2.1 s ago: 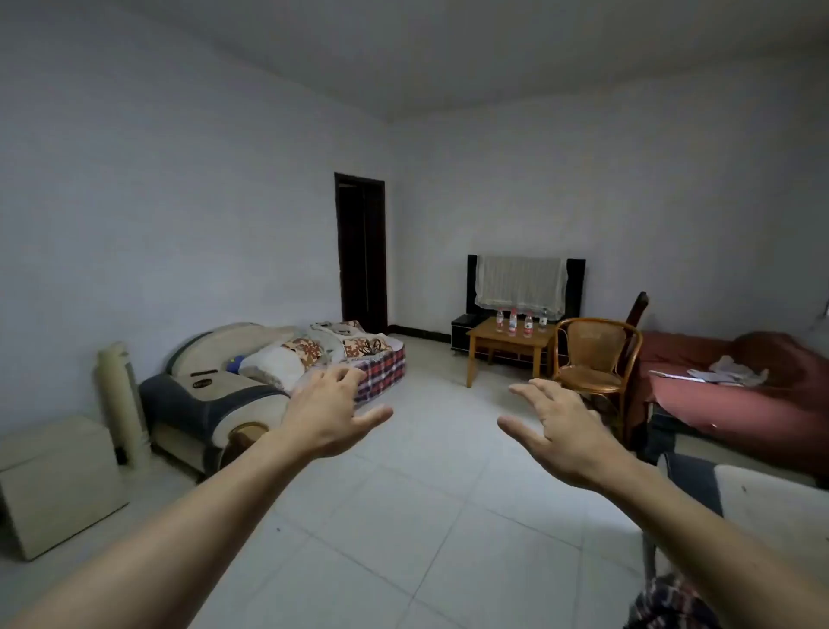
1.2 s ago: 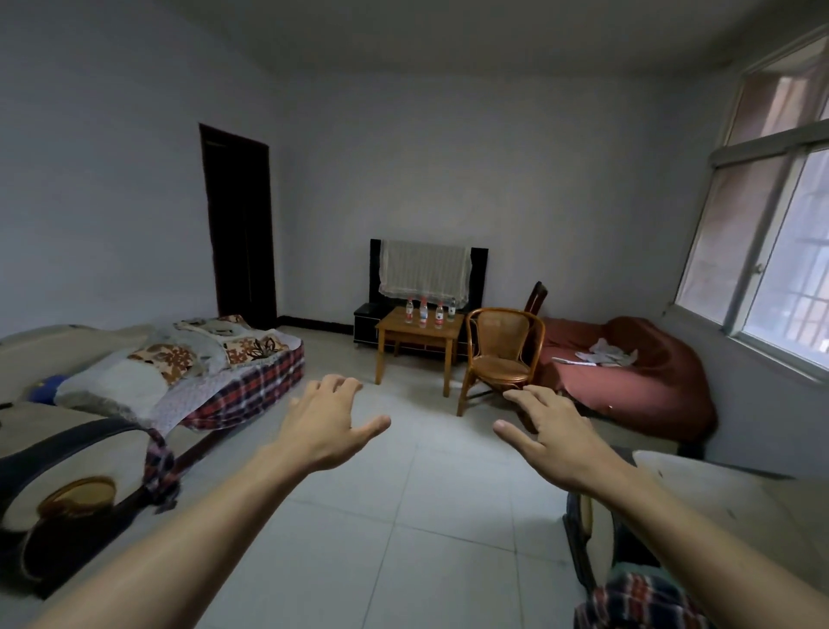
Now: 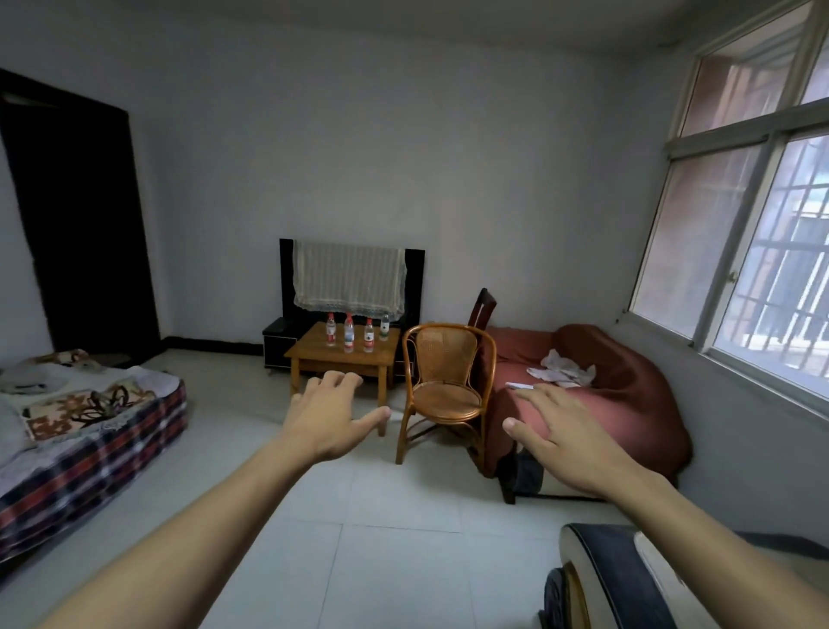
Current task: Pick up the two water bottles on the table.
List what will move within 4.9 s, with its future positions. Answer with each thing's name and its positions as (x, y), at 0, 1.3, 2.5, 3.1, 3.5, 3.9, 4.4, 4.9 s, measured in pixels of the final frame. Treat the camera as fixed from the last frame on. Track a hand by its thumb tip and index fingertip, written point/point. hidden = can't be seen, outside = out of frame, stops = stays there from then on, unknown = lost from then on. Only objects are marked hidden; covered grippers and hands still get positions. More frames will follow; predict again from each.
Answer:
left hand: (390, 406)/(362, 377) (395, 312)/(380, 305) (368, 288)/(358, 286) (350, 285)/(343, 284) (348, 289)/(341, 287) (349, 289)/(342, 290) (348, 295)/(342, 297) (350, 317)/(346, 318)
right hand: (506, 419)/(510, 389) (444, 306)/(448, 299) (394, 286)/(396, 283) (371, 285)/(374, 281) (366, 287)/(369, 286) (365, 291)/(368, 290) (363, 298)/(366, 300) (365, 323)/(370, 320)

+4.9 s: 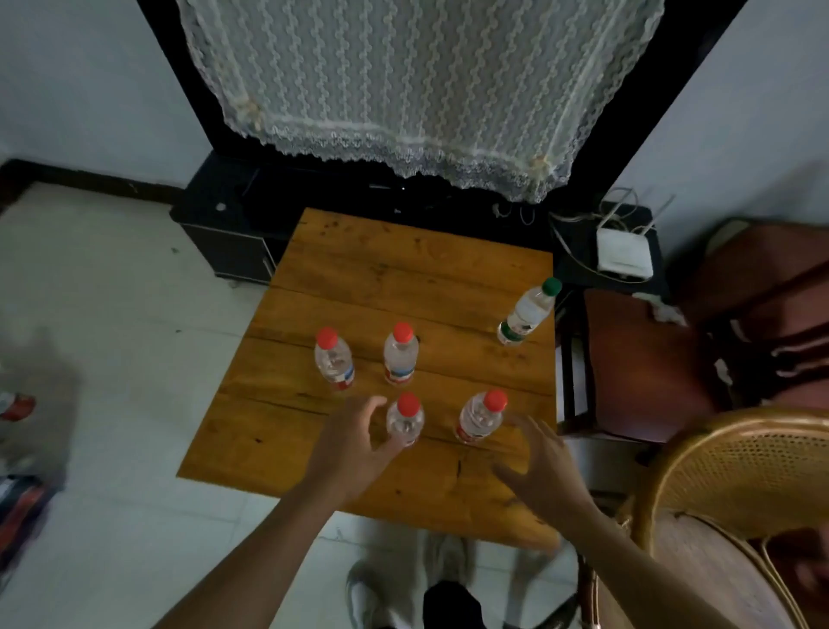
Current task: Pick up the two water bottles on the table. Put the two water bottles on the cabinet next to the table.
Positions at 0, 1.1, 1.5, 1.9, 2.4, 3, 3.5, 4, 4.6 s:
clear water bottle with red cap and red label: (405, 420) (408, 413) (408, 387) (404, 312) (326, 135) (135, 86) outside hidden hidden
clear water bottle with red cap and red label: (481, 416) (481, 415) (488, 393) (499, 327) (512, 166) (430, 108) (258, 75) hidden hidden
left hand: (411, 430)/(390, 392) (426, 432)/(410, 399) (434, 409)/(407, 374) (438, 331)/(401, 286) (370, 165)/(300, 89) (167, 101)/(69, 45) (10, 123)/outside unknown
right hand: (486, 464)/(501, 415) (465, 431)/(487, 400) (468, 411)/(494, 369) (479, 355)/(505, 292) (481, 209)/(532, 113) (369, 134)/(441, 52) (216, 107)/(264, 34) unknown

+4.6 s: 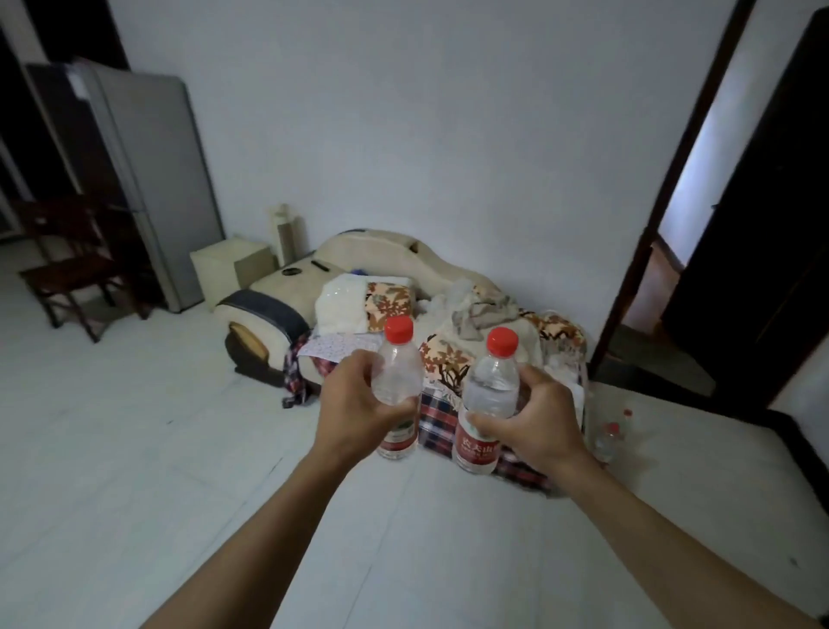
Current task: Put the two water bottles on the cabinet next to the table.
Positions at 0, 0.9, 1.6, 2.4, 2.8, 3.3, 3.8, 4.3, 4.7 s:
clear water bottle with red cap and red label: (398, 388) (315, 401) (215, 338) (183, 255) (142, 228) (115, 211) (109, 188) (91, 177) (96, 179)
clear water bottle with red cap and red label: (487, 401) (408, 371) (314, 313) (250, 241) (202, 224) (166, 205) (155, 184) (130, 173) (134, 176)
left hand: (419, 402)/(388, 372) (334, 397)/(294, 385) (235, 335)/(197, 320) (196, 255)/(172, 245) (155, 230)/(134, 221) (127, 212)/(108, 203) (119, 191)/(102, 182) (99, 180)/(85, 172) (104, 181)/(92, 173)
right hand: (468, 420)/(488, 383) (397, 392)/(403, 354) (300, 331)/(313, 303) (242, 250)/(251, 235) (193, 231)/(204, 217) (157, 210)/(169, 201) (146, 187)/(157, 179) (123, 177)/(133, 169) (126, 179)/(136, 172)

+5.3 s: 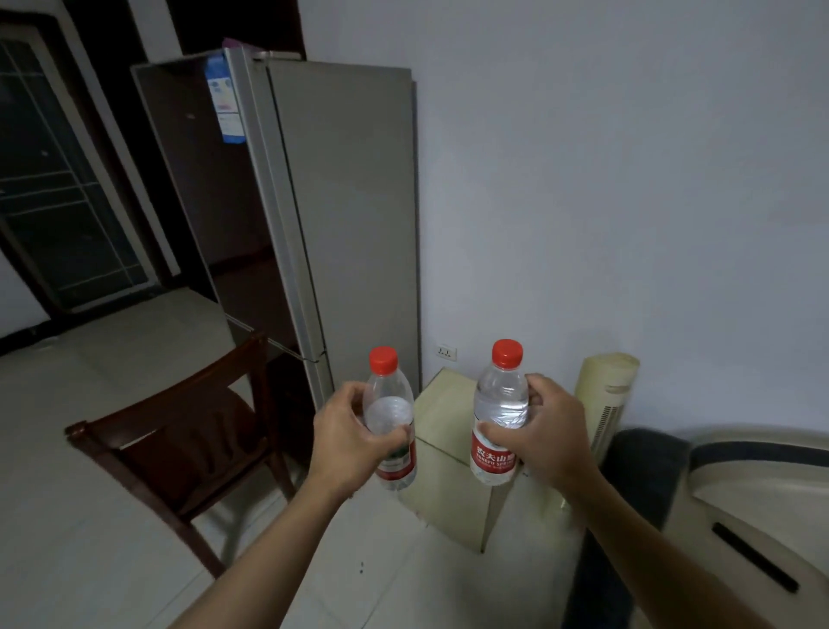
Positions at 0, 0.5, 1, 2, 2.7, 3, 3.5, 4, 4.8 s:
clear water bottle with red cap and red label: (390, 419) (369, 303) (406, 279) (457, 272) (457, 310) (453, 331) (453, 345) (455, 350) (455, 356)
clear water bottle with red cap and red label: (499, 412) (443, 315) (463, 286) (493, 280) (493, 329) (489, 350) (481, 361) stops
left hand: (409, 431)/(381, 395) (389, 323)/(375, 300) (416, 298)/(407, 281) (463, 290)/(460, 272) (461, 328)/(458, 310) (456, 348)/(453, 332) (457, 359)/(453, 346) (458, 364)/(456, 350) (458, 372)/(455, 356)
right hand: (479, 428)/(504, 392) (438, 332)/(462, 311) (455, 298)/(477, 288) (487, 290)/(507, 280) (482, 333)/(504, 332) (478, 356)/(497, 350) (471, 368)/(489, 361) stops

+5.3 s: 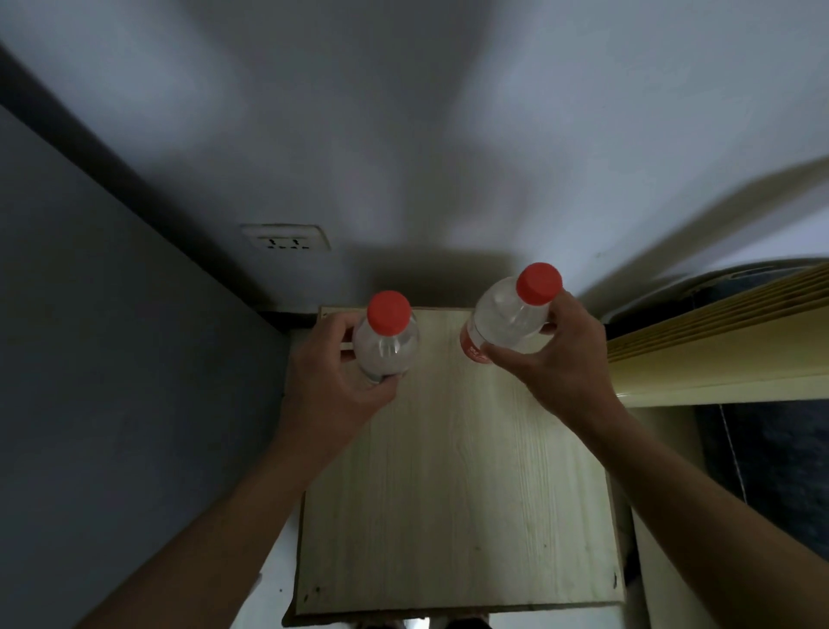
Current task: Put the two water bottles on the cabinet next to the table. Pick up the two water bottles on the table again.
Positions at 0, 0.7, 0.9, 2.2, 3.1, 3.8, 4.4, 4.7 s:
clear water bottle with red cap and red label: (386, 337) (396, 323) (398, 324) (413, 348) (413, 348) hidden hidden hidden
clear water bottle with red cap and red label: (508, 314) (528, 315) (528, 315) (576, 337) (576, 337) hidden hidden hidden
right hand: (482, 344)/(516, 287) (500, 350)/(539, 295) (502, 351)/(538, 293) unknown

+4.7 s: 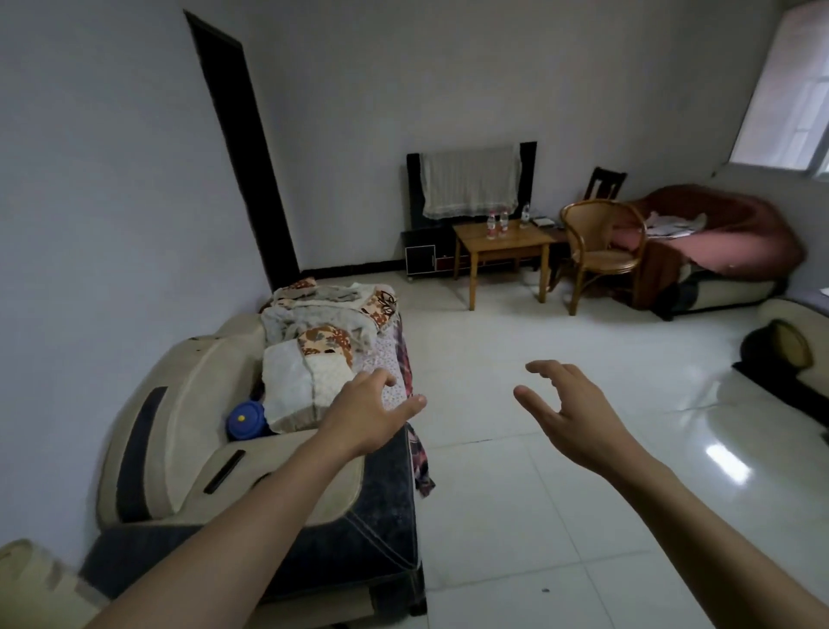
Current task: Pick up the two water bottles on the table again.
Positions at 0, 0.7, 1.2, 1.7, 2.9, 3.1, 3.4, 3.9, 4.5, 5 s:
left hand: (425, 394)/(396, 382) (443, 370)/(431, 347) (498, 342)/(484, 325) (523, 281)/(507, 273) (547, 215)/(538, 213) (552, 208)/(543, 207) (546, 203)/(538, 202) (529, 190)/(522, 191) (534, 181)/(527, 182) (527, 178)/(521, 179)
right hand: (519, 388)/(527, 364) (503, 380)/(525, 357) (569, 337)/(587, 320) (597, 282)/(604, 270) (586, 205)/(593, 201) (591, 199)/(597, 196) (581, 194)/(586, 190) (556, 183)/(559, 181) (559, 172)/(560, 171) (548, 173)/(549, 171)

